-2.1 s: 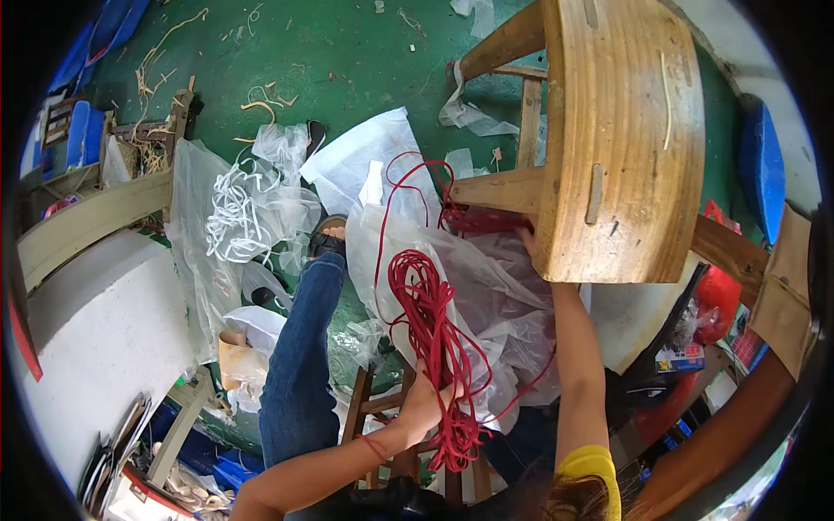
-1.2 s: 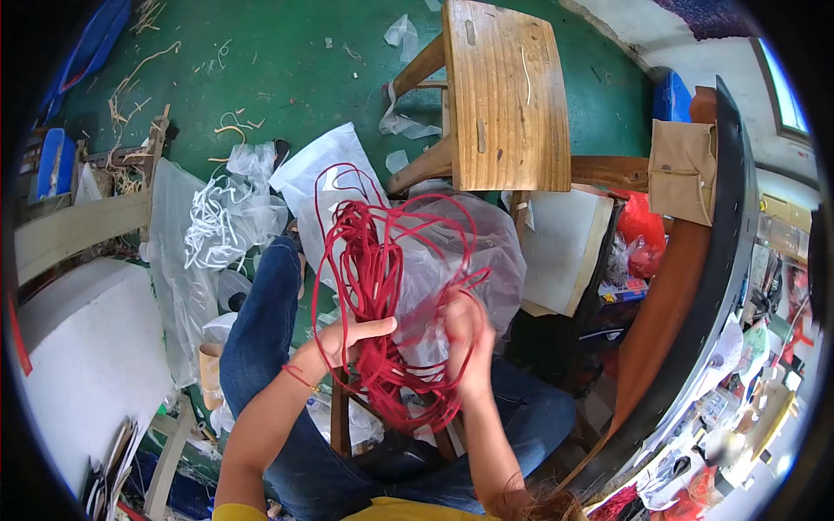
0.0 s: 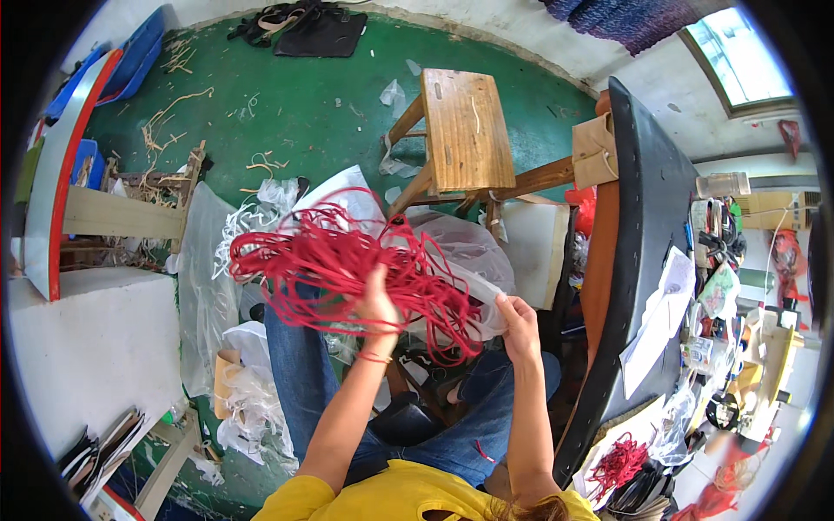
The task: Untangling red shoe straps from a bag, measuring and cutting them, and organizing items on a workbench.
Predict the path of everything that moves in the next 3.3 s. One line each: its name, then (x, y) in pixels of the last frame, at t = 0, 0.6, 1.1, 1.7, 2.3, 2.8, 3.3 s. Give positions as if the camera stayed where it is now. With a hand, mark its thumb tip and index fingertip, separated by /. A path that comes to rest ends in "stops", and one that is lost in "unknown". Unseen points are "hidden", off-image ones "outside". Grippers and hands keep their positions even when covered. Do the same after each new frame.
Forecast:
tangled bundle of long red straps: (345, 271) (434, 332) (406, 289) (406, 289) (462, 315) (472, 290) (552, 343)
large translucent plastic bag: (463, 267) (535, 310) (464, 289) (499, 300) (502, 310) (490, 266) (559, 333)
left hand: (383, 269)/(376, 263) (428, 303)/(437, 284) (410, 349)/(422, 314) (452, 403)/(455, 391) (416, 302)/(400, 269) (462, 393)/(476, 379) (500, 398)/(534, 364)
right hand: (502, 292)/(496, 301) (739, 286)/(722, 256) (628, 253)/(607, 242) (555, 284)/(555, 271) (461, 307)/(460, 293) (494, 249)/(494, 240) (571, 461)/(592, 449)

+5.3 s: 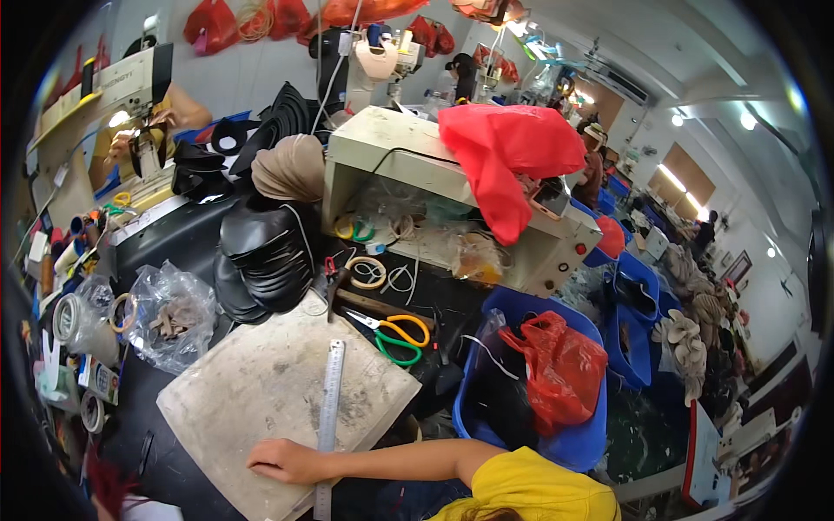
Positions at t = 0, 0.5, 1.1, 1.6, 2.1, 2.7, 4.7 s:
right hand: (256, 473)/(251, 468) (248, 462)/(250, 459) (406, 509)/(398, 502) (485, 469)/(482, 471) (468, 462)/(464, 467) (459, 452)/(453, 459) (624, 256)/(569, 221)

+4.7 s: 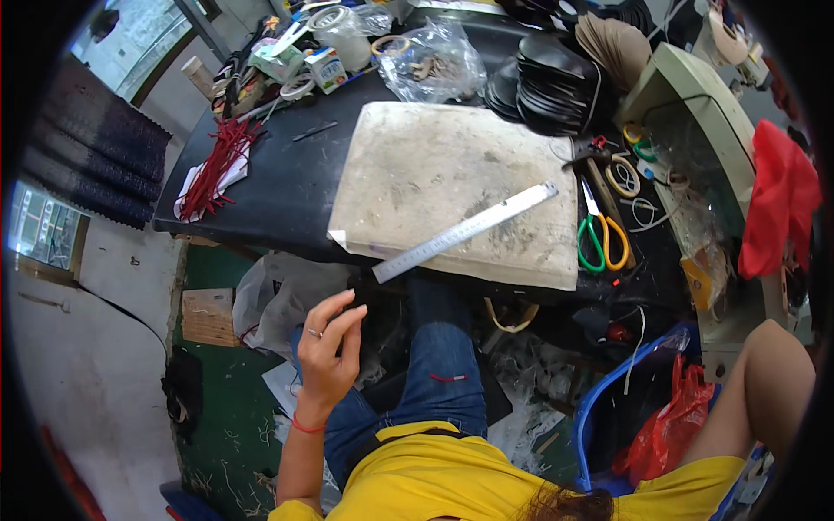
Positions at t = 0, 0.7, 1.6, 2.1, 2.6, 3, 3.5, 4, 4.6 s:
thick white tape roll: (297, 86) (297, 86) (297, 86) (300, 85) (346, 151) (320, 184) (445, 209) (366, 177) (364, 181)
thin white tape roll: hidden hidden hidden (514, 172) (449, 150) stops
thin white tape roll: hidden hidden hidden hidden (371, 149) (506, 154) (518, 163) stops
small clear bag of brown pieces: (433, 65) (433, 65) (433, 65) (433, 65) (433, 65) (433, 65) (433, 65) (441, 54) (660, 241)
left hand: (356, 320)/(359, 310) (321, 284)/(328, 277) (304, 247)/(305, 239) (303, 99)/(304, 92) (365, 190)/(365, 178) (320, 219)/(331, 208) (442, 246)/(440, 236) (369, 182)/(354, 156) (530, 111)/(541, 112)

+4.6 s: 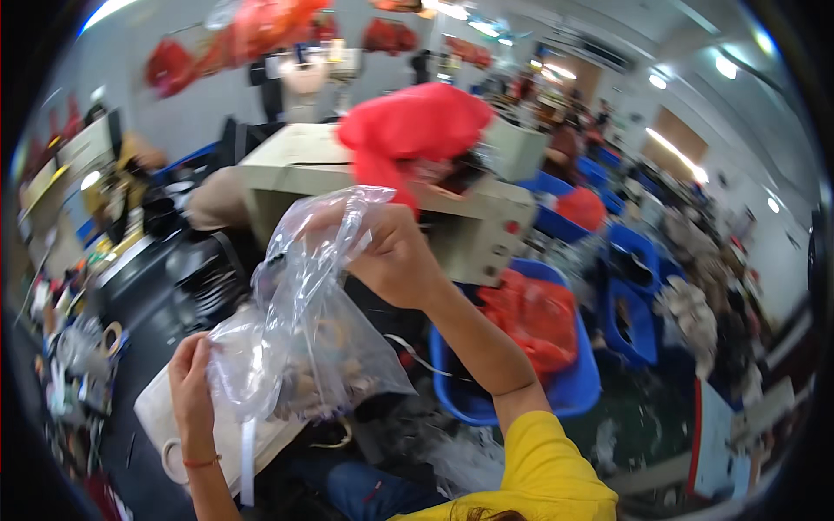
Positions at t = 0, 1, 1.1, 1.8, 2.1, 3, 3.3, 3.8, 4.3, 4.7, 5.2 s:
small clear bag of brown pieces: (313, 332) (294, 446) (266, 450) (371, 485) (288, 432) (239, 454) (258, 439) (262, 463) (277, 458) (332, 512) (338, 475)
white elastic band: (343, 281) (343, 281) (343, 281) (343, 281) (343, 281) (344, 279) (325, 276) (339, 412) (343, 401) (324, 466) (310, 464)
left hand: (203, 340)/(210, 330) (287, 433)/(290, 411) (255, 430)/(268, 416) (356, 480)/(357, 455) (295, 457)/(227, 421) (232, 461)/(250, 441) (243, 442)/(258, 424) (267, 457)/(268, 436) (259, 442)/(271, 426) (295, 453)/(302, 429) (320, 480)/(304, 435)
right hand: (331, 260)/(311, 236) (306, 471)/(290, 447) (337, 460)/(303, 457) (319, 448)/(316, 453) (313, 429)/(322, 420) (325, 293)/(328, 294) (327, 275)/(321, 268) (335, 428)/(305, 378) (352, 385)/(329, 387) outside/(307, 474) (373, 497)/(341, 477)

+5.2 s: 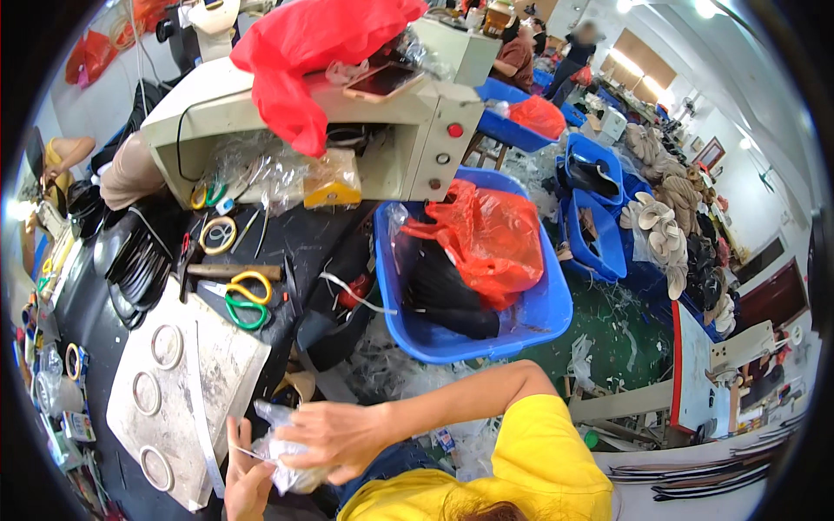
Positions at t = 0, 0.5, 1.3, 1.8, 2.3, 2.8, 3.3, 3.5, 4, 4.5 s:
small clear bag of brown pieces: (289, 453) (440, 322) (272, 157) hidden hidden hidden hidden hidden hidden hidden
steel ruler: (199, 410) (199, 410) (199, 410) (199, 410) (199, 410) (199, 410) (199, 410) (199, 410) (186, 421) (192, 432)
left hand: (272, 463)/(246, 415) (288, 442)/(288, 432) (306, 476)/(299, 469) outside (294, 498)/(307, 498) outside outside outside/(235, 518) (249, 433)/(215, 426) (259, 501)/(243, 497)
right hand: (330, 472)/(286, 460) (449, 330)/(460, 312) (277, 152)/(275, 160) (278, 298)/(273, 293) (211, 402)/(193, 383) (207, 396)/(189, 356) (327, 436)/(324, 424) (377, 441)/(374, 433) (338, 423)/(334, 414) (172, 391)/(165, 382)

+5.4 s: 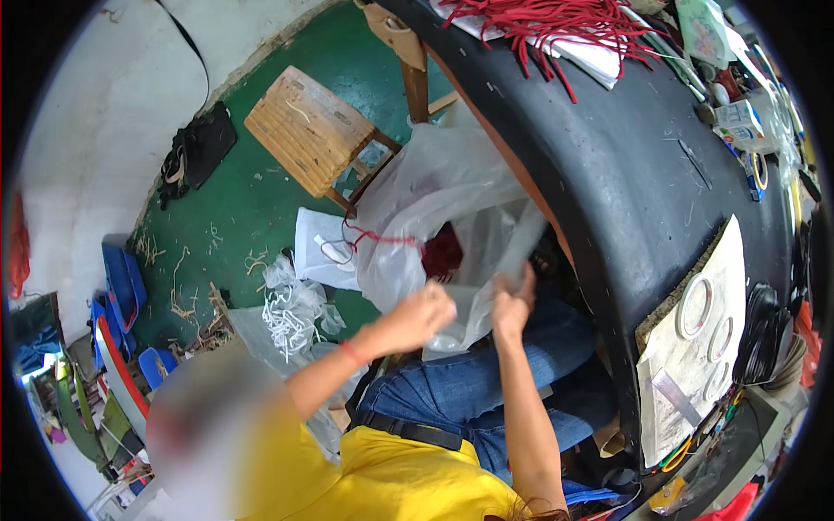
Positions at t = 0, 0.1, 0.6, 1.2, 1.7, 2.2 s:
tangled bundle of long red straps: (440, 251) (440, 251) (421, 234) (438, 261) (388, 256) (384, 255)
large translucent plastic bag: (443, 234) (447, 234) (445, 236) (440, 241) (428, 262) (412, 262)
left hand: (449, 315)/(454, 305) (446, 269)/(440, 268) (486, 235)/(488, 228) (439, 227)/(443, 219) (376, 242)/(381, 225) (368, 266)/(390, 242)
right hand: (499, 275)/(525, 264) (515, 277)/(524, 267) (471, 404)/(458, 388) (499, 356)/(497, 335) (532, 325)/(553, 304) (499, 200)/(497, 189)

